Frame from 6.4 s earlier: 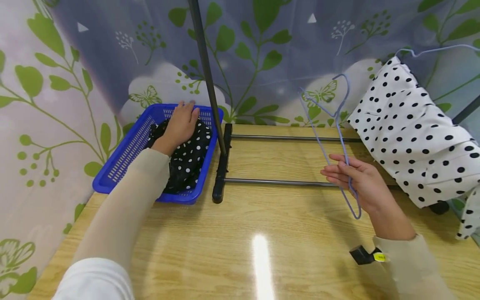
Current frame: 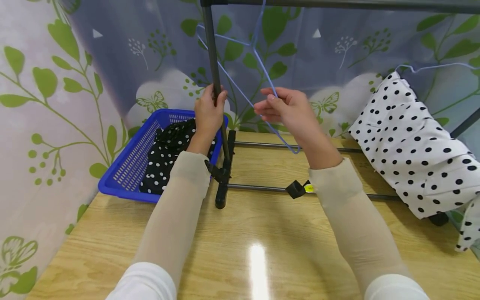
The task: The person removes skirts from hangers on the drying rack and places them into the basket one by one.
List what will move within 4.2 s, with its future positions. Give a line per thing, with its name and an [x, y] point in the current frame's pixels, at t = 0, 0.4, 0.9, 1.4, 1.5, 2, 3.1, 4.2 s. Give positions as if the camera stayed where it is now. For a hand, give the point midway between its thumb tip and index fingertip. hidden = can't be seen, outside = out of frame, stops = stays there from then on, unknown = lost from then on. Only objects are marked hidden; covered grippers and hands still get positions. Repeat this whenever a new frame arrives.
light blue wire hanger: [251, 68] [246, 71] [243, 76] [247, 75] stops
right hand: [263, 97] [259, 97] [258, 97] [264, 95] [267, 94] [284, 96] [337, 112] [410, 109]

